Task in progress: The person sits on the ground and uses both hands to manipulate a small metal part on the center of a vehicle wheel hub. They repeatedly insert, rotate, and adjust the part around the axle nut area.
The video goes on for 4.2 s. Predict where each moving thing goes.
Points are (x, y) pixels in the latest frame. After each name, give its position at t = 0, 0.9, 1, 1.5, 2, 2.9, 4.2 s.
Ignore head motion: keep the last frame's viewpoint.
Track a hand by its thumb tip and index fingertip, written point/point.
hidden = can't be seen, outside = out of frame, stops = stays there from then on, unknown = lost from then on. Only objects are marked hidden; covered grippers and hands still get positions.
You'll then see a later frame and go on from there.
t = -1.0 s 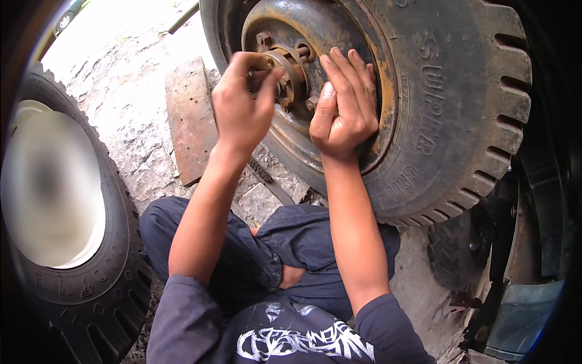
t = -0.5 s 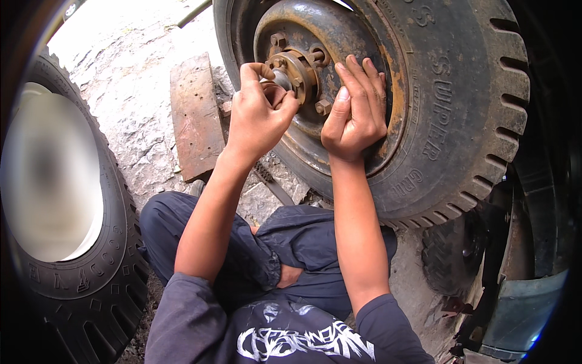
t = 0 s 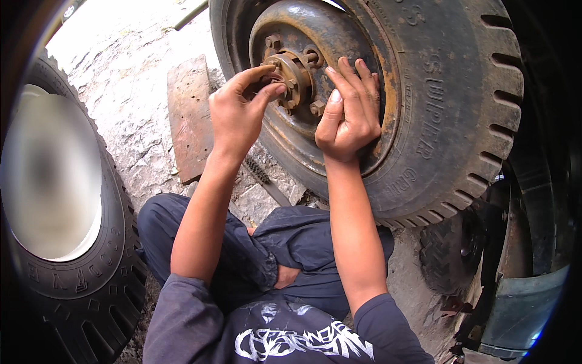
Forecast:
small metal nut: (277, 70) (280, 48) (291, 54) (297, 55) (304, 61) (296, 57) hidden
left hand: (280, 82)/(272, 67) (275, 51)/(278, 41) (283, 53)/(288, 44) (283, 50)/(293, 43) (278, 52)/(292, 47) (272, 55)/(287, 47) (207, 100)/(212, 96)
right hand: (338, 90)/(329, 68) (339, 91)/(330, 70) (338, 90)/(328, 71) (339, 92)/(329, 74) (337, 96)/(326, 78) (332, 94)/(320, 80) (336, 98)/(325, 82)

